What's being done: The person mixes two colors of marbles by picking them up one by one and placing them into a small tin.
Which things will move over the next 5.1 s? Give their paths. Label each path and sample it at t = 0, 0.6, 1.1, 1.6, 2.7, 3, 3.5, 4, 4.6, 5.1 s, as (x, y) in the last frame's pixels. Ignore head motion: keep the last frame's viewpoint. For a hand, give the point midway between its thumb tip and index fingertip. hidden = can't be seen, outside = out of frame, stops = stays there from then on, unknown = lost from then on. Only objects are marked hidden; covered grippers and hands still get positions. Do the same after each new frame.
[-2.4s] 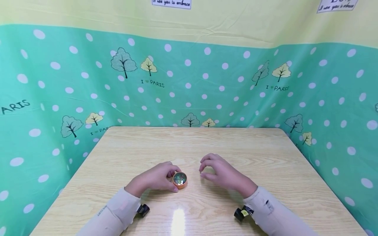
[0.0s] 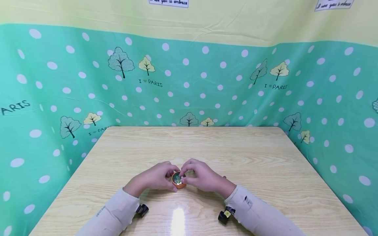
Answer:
right hand: (178, 180) (179, 181) (179, 181) (181, 180) (193, 180) (198, 180) (208, 181) (217, 181) (220, 181) (221, 182)

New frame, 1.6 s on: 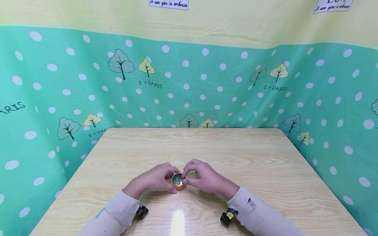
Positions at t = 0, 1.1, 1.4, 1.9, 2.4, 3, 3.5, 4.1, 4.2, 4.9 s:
right hand: (181, 182) (193, 181) (198, 182) (208, 182) (217, 182) (221, 182) (221, 183) (220, 182) (219, 182) (216, 179)

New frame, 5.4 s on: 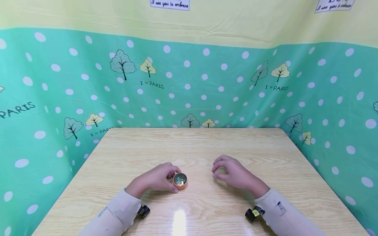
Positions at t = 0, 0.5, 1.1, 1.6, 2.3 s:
small dark glass marble: (214, 173) (208, 171) (200, 171) (194, 171) (185, 172)
right hand: (212, 176) (205, 174) (198, 174) (191, 174) (182, 175)

